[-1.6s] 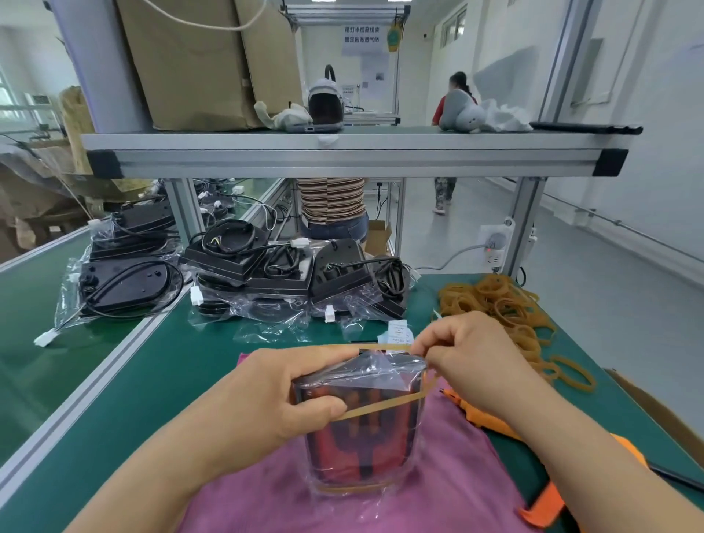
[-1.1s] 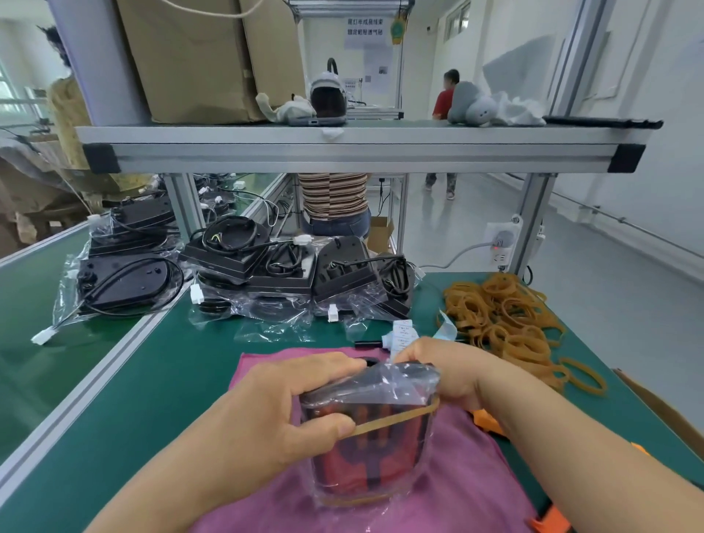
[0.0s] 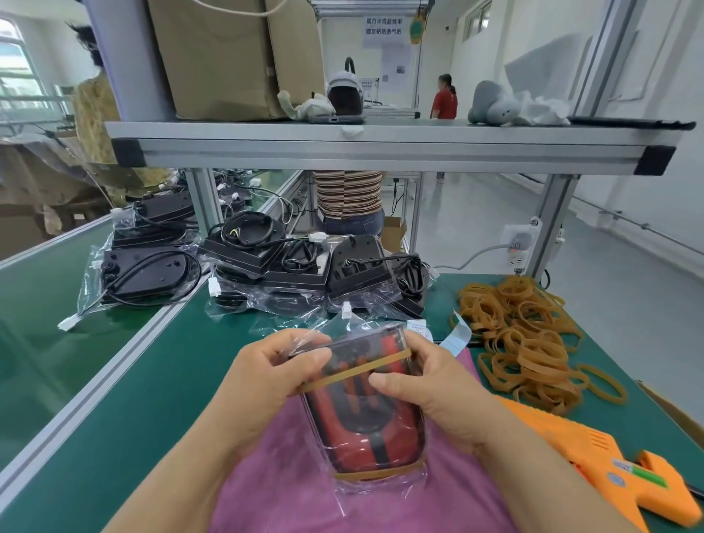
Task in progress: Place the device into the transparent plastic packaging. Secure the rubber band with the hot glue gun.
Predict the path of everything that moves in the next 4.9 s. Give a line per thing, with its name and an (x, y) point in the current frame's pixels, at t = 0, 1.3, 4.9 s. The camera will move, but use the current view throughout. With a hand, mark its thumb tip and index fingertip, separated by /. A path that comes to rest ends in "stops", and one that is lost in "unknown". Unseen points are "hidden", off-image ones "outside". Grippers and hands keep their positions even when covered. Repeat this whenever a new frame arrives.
black and red bagged device: (361, 407) (368, 448) (368, 448)
tan rubber band: (355, 370) (357, 474) (357, 474)
left hand: (328, 357)/(334, 339) outside (304, 418)/(312, 449)
right hand: (371, 385)/(366, 349) (489, 469)/(483, 452) unknown

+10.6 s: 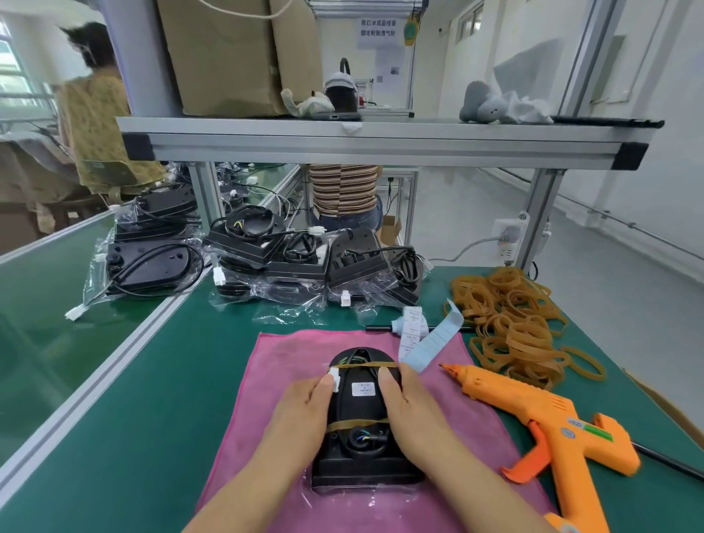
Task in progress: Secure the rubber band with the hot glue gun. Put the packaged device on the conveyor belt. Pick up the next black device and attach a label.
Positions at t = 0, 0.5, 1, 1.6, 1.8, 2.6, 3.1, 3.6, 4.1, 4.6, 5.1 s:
black and red bagged device: (363, 420) (343, 395) (86, 344) outside outside outside outside hidden hidden hidden hidden
black device with cable: (245, 235) (245, 235) (245, 235) (245, 235) (245, 235) (245, 235) (245, 235) (245, 235) (244, 234) (249, 227) (265, 236)
tan rubber band: (357, 423) (338, 403) (85, 348) outside outside outside outside hidden hidden hidden hidden
left hand: (330, 370)/(340, 399) (307, 346)/(333, 347) (61, 317)/(29, 317) outside outside outside outside (172, 209)/(189, 218) (222, 189)/(207, 206) (238, 213)/(234, 212) (240, 229)/(238, 222)
right hand: (382, 365)/(373, 373) (357, 338)/(357, 319) (79, 267)/(106, 266) outside outside outside (29, 398)/(18, 415) (259, 250)/(249, 252) (260, 219)/(263, 231) (259, 231)/(260, 236) (292, 220)/(295, 229)

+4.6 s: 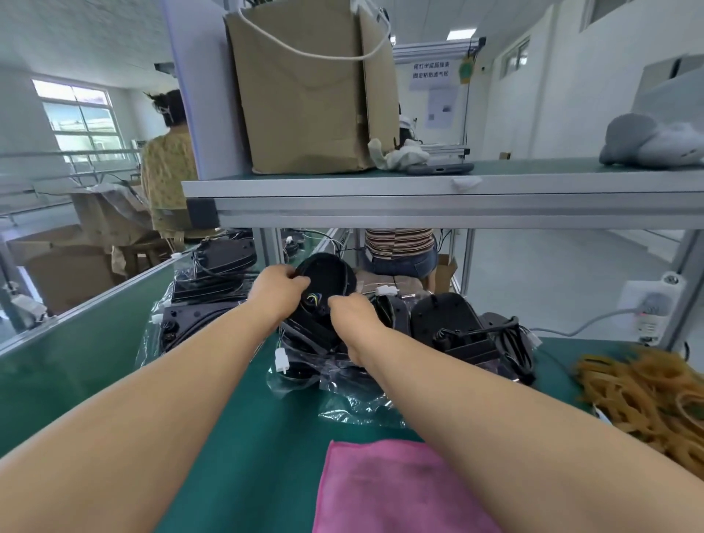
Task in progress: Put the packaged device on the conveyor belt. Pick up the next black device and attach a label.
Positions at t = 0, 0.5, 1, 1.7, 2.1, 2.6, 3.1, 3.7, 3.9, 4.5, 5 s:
black device with cable: (319, 299) (356, 336) outside outside outside stops
blue strip of white labels: (575, 453) (575, 453) (575, 453) (575, 453) (570, 481) (549, 465) (539, 484) (573, 496) (575, 503) (598, 511) (607, 480)
left hand: (307, 281)/(301, 278) (319, 320)/(314, 305) (435, 508)/(421, 461) outside outside (471, 514)/(487, 522) (546, 471)/(539, 483) (552, 503)/(552, 467) (561, 492)/(563, 460) (554, 502)/(560, 506) outside/(483, 522)
right hand: (332, 304)/(330, 308) (388, 308)/(394, 321) (531, 433)/(529, 386) outside (639, 477)/(629, 498) (629, 432)/(612, 420) (562, 524)/outside (565, 462)/(550, 469) (567, 472)/(540, 473) (563, 484)/(552, 474) (606, 488)/(608, 433)

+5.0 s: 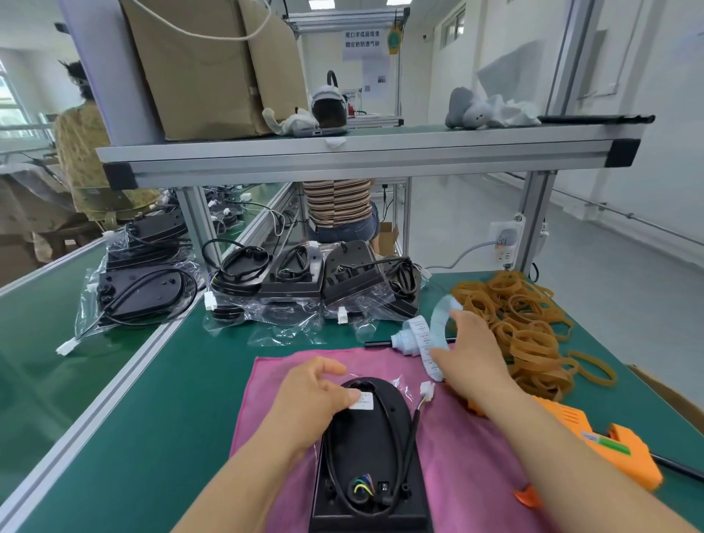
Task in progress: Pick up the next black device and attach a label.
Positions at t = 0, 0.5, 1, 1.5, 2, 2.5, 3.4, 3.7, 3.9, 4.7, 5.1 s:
left hand: (356, 397)/(348, 375) (364, 408)/(357, 384) (363, 404)/(357, 374) (385, 413)/(349, 391) (365, 403)/(351, 391) (365, 405)/(351, 389) (346, 379)/(350, 385) (350, 378)/(351, 382) (353, 380)/(355, 382) (347, 377)/(354, 363) (348, 373)/(330, 409)
right hand: (436, 350)/(445, 319) (410, 363)/(398, 352) (366, 397)/(371, 375) (369, 400)/(373, 372) (419, 397)/(437, 411) (387, 391)/(373, 379) (370, 384)/(380, 383) (375, 387)/(372, 383) (371, 390)/(367, 369) (354, 383)/(358, 368) (353, 379)/(378, 395)

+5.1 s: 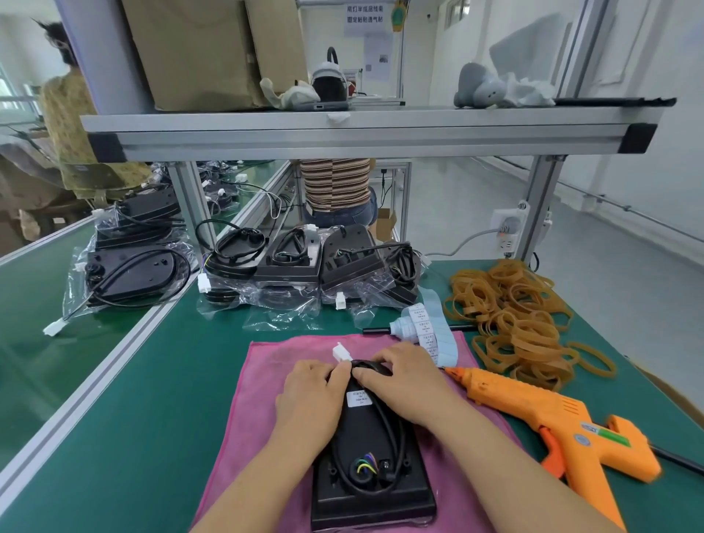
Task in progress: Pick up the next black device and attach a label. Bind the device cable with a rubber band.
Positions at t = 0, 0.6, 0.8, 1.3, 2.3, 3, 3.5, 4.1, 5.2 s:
black device with cable: (372, 445) (371, 444) (372, 443) (371, 440) (363, 443) (363, 443) (363, 443) (361, 441) (359, 390)
tan rubber band: hidden hidden hidden hidden hidden (449, 303) (354, 376) (305, 401) (308, 346)
left hand: (346, 360)/(327, 396) (350, 358)/(354, 334) (332, 351)/(332, 367) (343, 355)/(347, 354) (336, 347)/(345, 345) (341, 308)/(354, 304) (356, 376)/(369, 384) (321, 377)/(309, 417) (341, 374)/(349, 311)
right hand: (352, 367)/(377, 383) (359, 362)/(353, 357) (363, 363)/(355, 357) (360, 358)/(357, 362) (483, 335)/(474, 329) (458, 295)/(442, 297) (366, 347)/(349, 350) (361, 355)/(391, 372) (360, 359)/(335, 306)

